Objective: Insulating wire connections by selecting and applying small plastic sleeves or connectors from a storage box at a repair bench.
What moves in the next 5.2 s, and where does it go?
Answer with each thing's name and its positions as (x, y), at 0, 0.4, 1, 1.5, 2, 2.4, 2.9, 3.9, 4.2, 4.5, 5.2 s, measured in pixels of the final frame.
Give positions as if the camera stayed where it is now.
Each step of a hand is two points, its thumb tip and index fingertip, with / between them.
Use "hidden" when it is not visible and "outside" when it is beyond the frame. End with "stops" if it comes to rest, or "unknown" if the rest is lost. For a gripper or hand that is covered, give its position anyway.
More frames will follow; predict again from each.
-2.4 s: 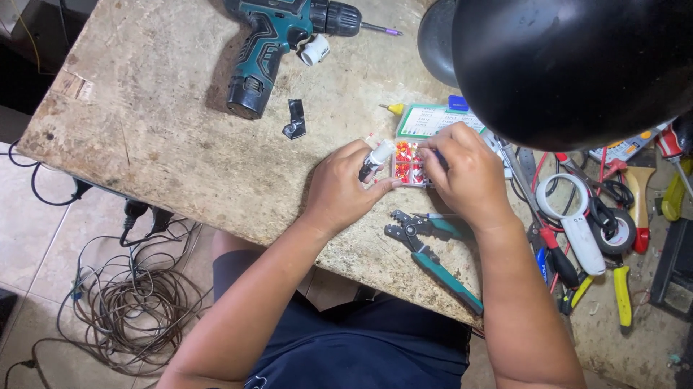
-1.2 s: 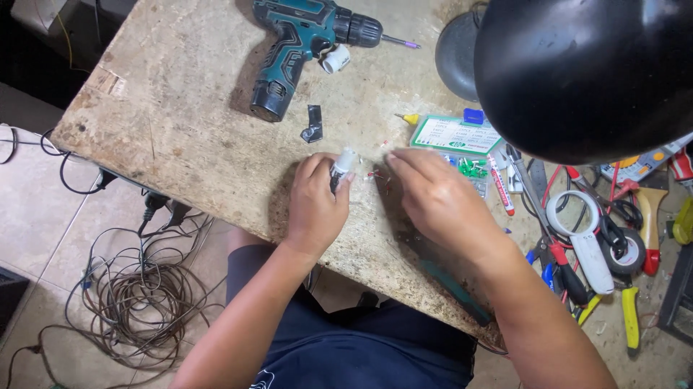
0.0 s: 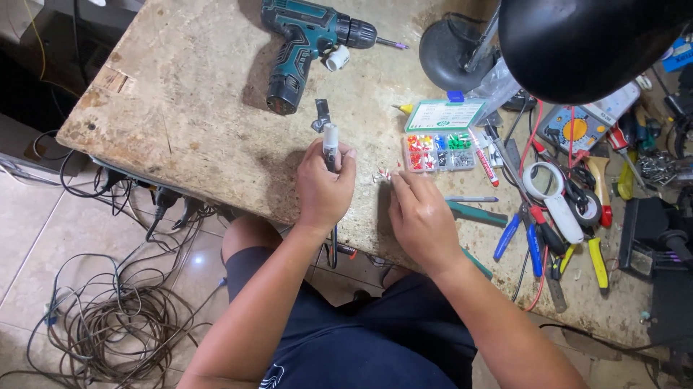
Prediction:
black cable with white cylindrical connector: (330, 144) (330, 144) (330, 145) (329, 145) (330, 145) (339, 144) (340, 144) (341, 142) (339, 141) (347, 145) (308, 199)
bunch of small white and red ferrules: (384, 174) (384, 174) (384, 174) (387, 176) (390, 179) (384, 170) (377, 158) (393, 171) stops
left hand: (349, 154)/(341, 163) (350, 154)/(343, 161) (350, 154)/(341, 164) (351, 155)/(343, 164) (354, 155)/(339, 170) (362, 155)/(343, 167) (356, 163)/(342, 154) (355, 161)/(343, 151) (338, 150)/(343, 159) (347, 155)/(347, 157) (326, 227)/(313, 212)
right hand: (393, 196)/(391, 175) (367, 175)/(381, 156) (390, 189)/(392, 167) (386, 186)/(379, 179) (402, 192)/(394, 174) (388, 170)/(383, 168) (398, 173)/(369, 163) (416, 181)/(409, 173) (390, 174)/(392, 168) (395, 175)/(389, 163) (391, 212)/(391, 204)

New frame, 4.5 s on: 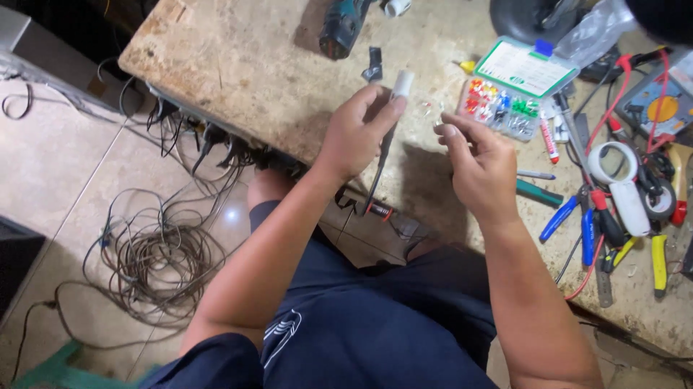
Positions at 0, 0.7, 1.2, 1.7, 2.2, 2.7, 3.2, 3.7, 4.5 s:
black cable with white cylindrical connector: (401, 90) (354, 141) (357, 114) (397, 95) (398, 96) stops
left hand: (400, 99)/(398, 104) (369, 171)/(357, 157) (364, 138)/(357, 132) (397, 116)/(389, 112) (396, 119)/(389, 114) stops
right hand: (448, 130)/(444, 116) (437, 168)/(438, 161) (447, 144)/(436, 124) (494, 126)/(482, 100) (511, 120)/(501, 101) (496, 116)/(497, 111) (501, 112)/(506, 112) (489, 106)/(495, 106) (428, 123)/(418, 107)

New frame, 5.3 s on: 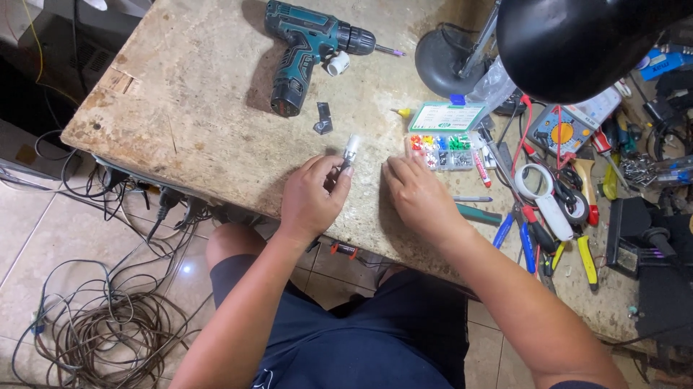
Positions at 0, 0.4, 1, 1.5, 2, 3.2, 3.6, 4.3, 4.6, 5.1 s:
right hand: (392, 190)/(384, 170) (400, 188)/(386, 173) (394, 183)/(390, 179) (434, 155)/(434, 150) (440, 154)/(435, 149) (435, 163)/(433, 159) (444, 153)/(435, 149) (420, 170)/(420, 168) (397, 204)/(390, 195) (401, 196)/(393, 193)

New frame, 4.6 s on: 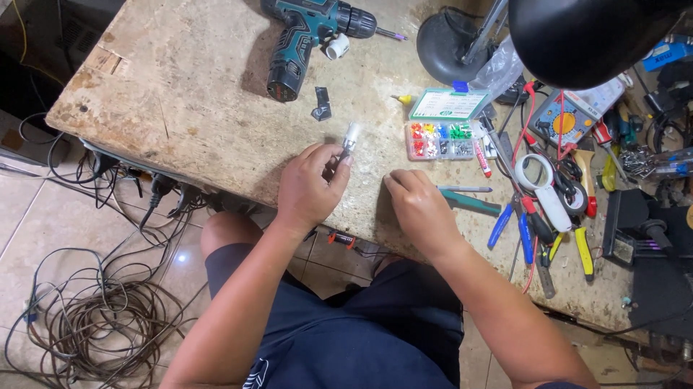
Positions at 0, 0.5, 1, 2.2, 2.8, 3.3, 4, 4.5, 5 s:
black cable with white cylindrical connector: (350, 140) (351, 142) (334, 128) (304, 114) (330, 115) (387, 141) (378, 173) (421, 161) (390, 177)
white threaded connector cap: (337, 46) (337, 46) (337, 46) (336, 51) (351, 138) (353, 144) (355, 154) (277, 193) (167, 304)
left hand: (349, 161)/(342, 155) (350, 162)/(343, 156) (330, 153)/(333, 151) (303, 134)/(308, 127) (339, 137)/(336, 133) (380, 171)/(379, 162) (343, 153)/(339, 134) (264, 178)/(264, 172) (166, 303)/(174, 282)
right hand: (396, 192)/(388, 183) (399, 184)/(391, 182) (428, 157)/(427, 153) (334, 53)/(336, 41) (354, 156)/(371, 109) (389, 150)/(381, 134) (379, 190)/(389, 171) (427, 181)/(434, 170) unknown

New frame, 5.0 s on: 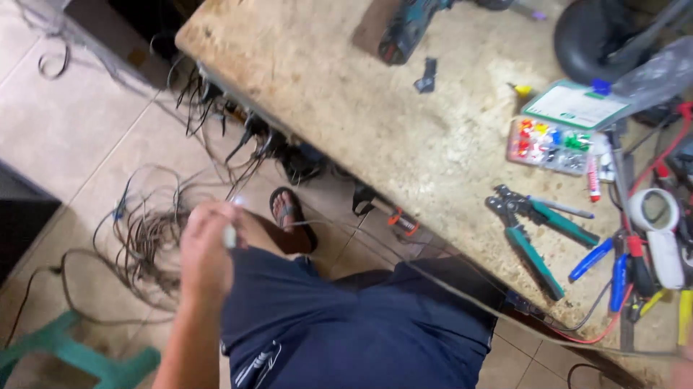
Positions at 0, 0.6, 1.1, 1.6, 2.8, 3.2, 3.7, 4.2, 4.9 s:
black cable with white cylindrical connector: (477, 169) (434, 178) (466, 120) (475, 119) (516, 128) (512, 134) (509, 142) (513, 151) (500, 164)
white threaded connector cap: (230, 234) (416, 216) (450, 169) (449, 147) hidden (447, 147) stops
translucent plastic insulating sleeve: hidden hidden (617, 156) (509, 179) (506, 170) (506, 176) (514, 174) (523, 193) (516, 218)
left hand: (229, 233)/(239, 217) (430, 193)/(437, 202) (465, 149)/(464, 140) (466, 147)/(469, 138) (498, 156)/(504, 146) (495, 166)/(500, 154) (485, 164)/(492, 155) (484, 173)/(492, 164) (476, 183)/(487, 177)

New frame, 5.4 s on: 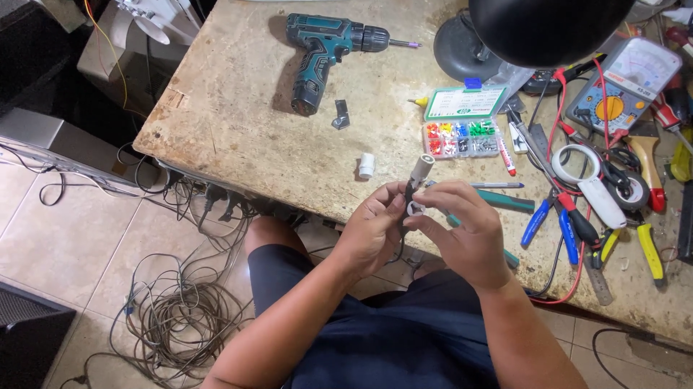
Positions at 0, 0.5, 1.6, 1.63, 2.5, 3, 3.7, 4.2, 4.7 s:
black cable with white cylindrical connector: (420, 173) (419, 165) (433, 176) (432, 176) (433, 198) (388, 204) (371, 232) stops
translucent plastic insulating sleeve: (416, 209) (423, 208) (417, 206) (416, 206) (416, 221) (396, 227) (391, 236) stops
left hand: (402, 194)/(412, 188) (402, 191)/(408, 185) (412, 210)/(416, 194) (412, 212)/(415, 194) (417, 233)/(415, 209) (386, 216)/(380, 195) (376, 236)/(375, 221) stops
right hand: (408, 216)/(418, 194) (415, 215)/(426, 196) (420, 212)/(418, 195) (420, 213)/(418, 196) (413, 228)/(419, 210) (403, 218)/(385, 215) (394, 244)/(394, 226) (396, 246)/(398, 223) (401, 241)/(402, 233)

